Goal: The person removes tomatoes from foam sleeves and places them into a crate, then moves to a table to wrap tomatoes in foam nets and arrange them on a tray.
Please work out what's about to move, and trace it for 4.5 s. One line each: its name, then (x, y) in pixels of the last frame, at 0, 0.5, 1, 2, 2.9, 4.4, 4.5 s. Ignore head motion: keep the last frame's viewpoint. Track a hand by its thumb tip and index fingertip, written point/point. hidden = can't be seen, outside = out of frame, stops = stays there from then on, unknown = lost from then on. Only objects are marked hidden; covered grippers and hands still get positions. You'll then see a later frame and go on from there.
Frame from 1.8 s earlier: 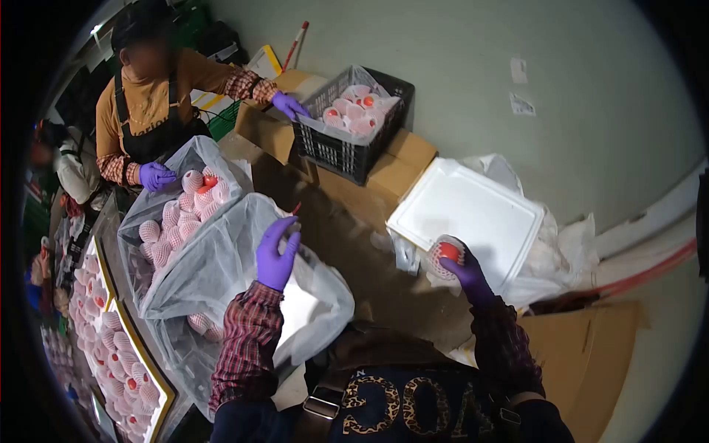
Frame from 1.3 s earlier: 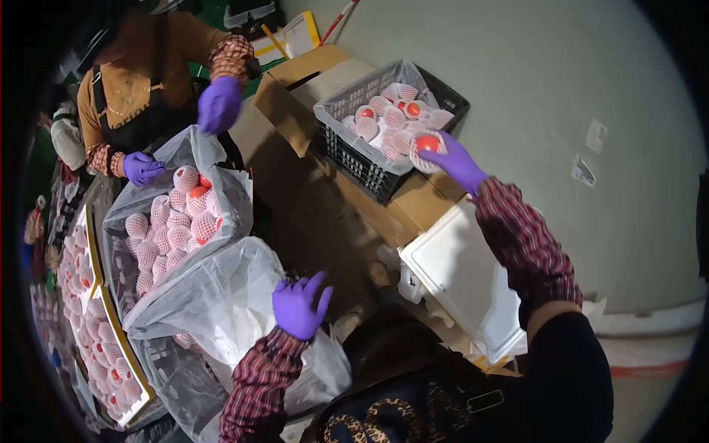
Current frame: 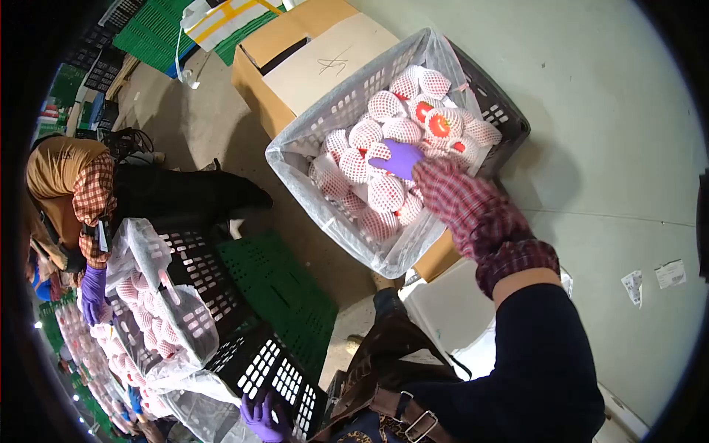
white foam box lid: (456, 310) (456, 310) (456, 310) (456, 310) (456, 310) (487, 324) (488, 324)
tomato in white foam net: (381, 158) (384, 143) stops
tomato in white foam net: (442, 125) (439, 124) (453, 99) (442, 103) (442, 103) hidden hidden
left hand: (275, 407)/(269, 397) (272, 406)/(268, 396) (262, 399)/(260, 393) (264, 402)/(258, 389) (261, 406)/(257, 391) (261, 397)/(258, 389) (264, 399)/(260, 390)
right hand: (371, 164)/(378, 145) (431, 134)/(440, 109) (446, 107)/(450, 90) (452, 170)/(441, 139) (357, 218)/(349, 194) (488, 390)/(488, 389) (488, 388)/(490, 385)

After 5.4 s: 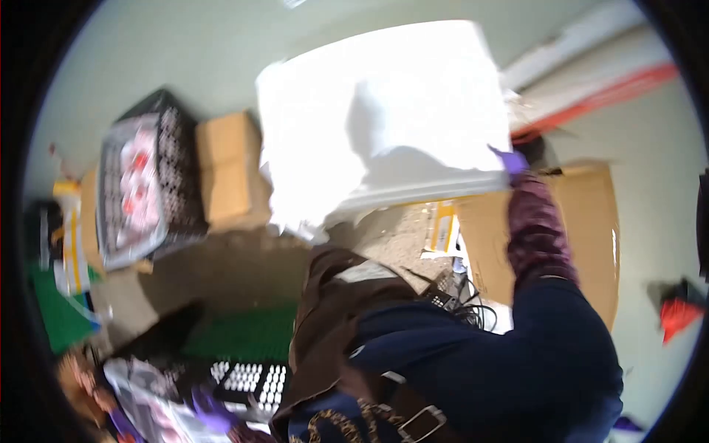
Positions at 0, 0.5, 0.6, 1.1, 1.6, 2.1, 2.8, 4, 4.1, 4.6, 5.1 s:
white foam box lid: (382, 116) (343, 126) (336, 123) (320, 127) (344, 157) (341, 164) (262, 165) stops
cardboard sheet with pen mark: (97, 212) (97, 212) (97, 212) (97, 212) (97, 212) (97, 212) (97, 212) (96, 220) (79, 229) (43, 256) (68, 264)
left hand: (205, 391)/(198, 387) (205, 392)/(200, 388) (203, 391)/(198, 387) (203, 393)/(197, 390) (202, 395)/(193, 392) (200, 397)/(191, 395) (185, 401)/(175, 399) (117, 367)/(116, 389) (103, 350)/(101, 373) (60, 294)/(59, 294) (80, 313)/(82, 310)
right hand: (494, 160)/(491, 145) (372, 181)/(391, 153) (344, 182)/(368, 148) (393, 143)/(394, 137) (451, 135)/(453, 123) (425, 136)/(426, 128) (97, 216)/(96, 210) (80, 230)/(79, 231) (66, 232)/(65, 235) unknown

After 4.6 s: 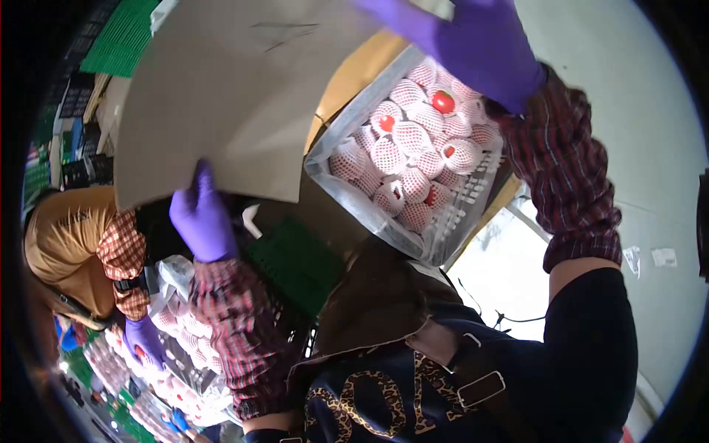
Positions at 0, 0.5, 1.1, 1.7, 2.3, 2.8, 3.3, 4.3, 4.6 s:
cardboard sheet with pen mark: (244, 78) (260, 111) (433, 139) (406, 136) (392, 186) stops
tomato in white foam net: (460, 155) (449, 154) (588, 124) (443, 116) hidden hidden hidden (422, 143) (422, 143)
left hand: (206, 167)/(200, 155) (234, 232)/(234, 214) (383, 187)/(383, 183) (384, 165)/(371, 161) (281, 354)/(272, 337) (349, 423)/(339, 423) (353, 424)/(338, 426) outside outside
right hand: (367, 19)/outside (453, 167)/(456, 138) (572, 124)/(596, 114) (437, 129)/(445, 102) (273, 157)/(263, 132) (298, 432)/(290, 430) (308, 395)/(303, 388) (245, 388)/(228, 381) (246, 383)/(229, 376)

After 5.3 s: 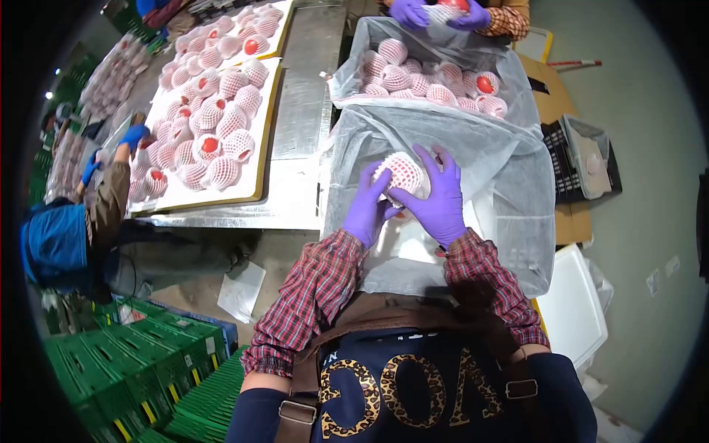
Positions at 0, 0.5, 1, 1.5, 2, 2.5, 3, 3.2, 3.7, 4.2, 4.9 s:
tomato in white foam net: (399, 177) (395, 183) (420, 164) (395, 177) (414, 196) (250, 137) (173, 111) (173, 111) hidden hidden hidden
tomato in white foam net: (392, 211) (392, 211) (392, 211) (392, 211) (392, 211) (392, 211) (393, 217) (394, 185) (399, 178) (398, 174) (401, 186)
left hand: (389, 173)/(389, 164) (370, 164)/(401, 171) (378, 183)/(379, 171) (407, 189)/(387, 158) (412, 202)/(403, 167) (263, 148)/(239, 131) (280, 128)/(273, 111) (372, 162)/(362, 149) (399, 175)/(394, 163) (368, 160)/(404, 163) (388, 170)/(406, 168)
right hand: (404, 183)/(421, 148) (422, 174)/(416, 169) (424, 173)/(422, 148) (423, 167)/(415, 164) (419, 177)/(405, 168) (400, 191)/(392, 181) (392, 230)/(390, 200) (388, 205)/(397, 168) (428, 167)/(424, 154) (428, 168)/(427, 145) (422, 171)/(404, 168)

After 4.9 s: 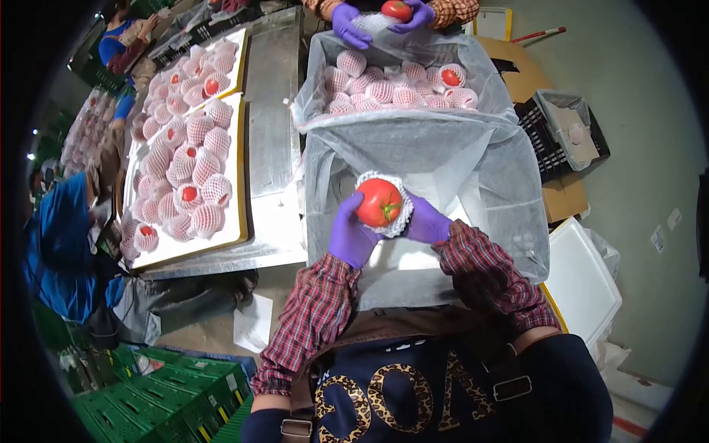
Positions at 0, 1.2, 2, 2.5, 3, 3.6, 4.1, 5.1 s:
black crate with white liner and paper base: (424, 210) (424, 210) (450, 258) (518, 316) (636, 300) (649, 277) (653, 179) (584, 55)
tomato in white foam net: (379, 203) hidden (627, 182) (627, 182) hidden hidden hidden hidden
left hand: (358, 194)/(378, 185) (471, 316)/(467, 298) (349, 341)/(337, 321) (442, 383)/(427, 353) (607, 320)/(600, 291) (619, 277)/(613, 259) (612, 164)/(601, 150) (554, 40)/(538, 34)
right hand: (396, 185)/(378, 184) (559, 166)/(553, 153) (549, 260)/(548, 237) (586, 338)/(593, 319) (642, 371)/(645, 361) (658, 346)/(659, 343) (674, 261)/(674, 259) (618, 88)/(613, 85)

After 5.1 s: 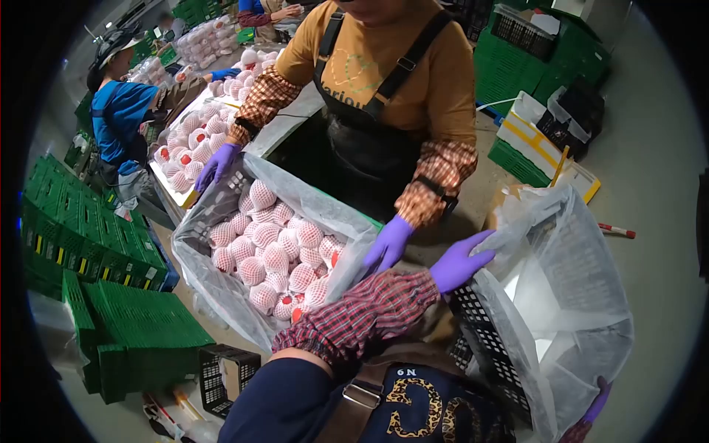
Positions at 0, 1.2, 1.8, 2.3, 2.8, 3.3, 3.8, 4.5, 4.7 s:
black crate with white liner and paper base: (543, 310) (435, 201) stops
lined black crate full of netted tomatoes: (275, 253) (275, 253) (275, 253) (274, 241) (268, 244) (256, 252) (268, 251) (268, 247) (272, 247)
left hand: (496, 257)/(495, 233) (423, 377)/(433, 359) (216, 417)/(217, 406) (201, 425)/(201, 417) (162, 362)/(163, 353) (164, 287)/(165, 266) (190, 279)/(196, 271) stops
right hand: (593, 377)/(598, 364) (638, 385)/(654, 373) (206, 345)/(209, 319) (203, 287)/(212, 273) (198, 289)/(208, 284) (195, 291)/(201, 281) (193, 287)/(198, 275) (216, 314)/(226, 307) (225, 319)/(233, 310)

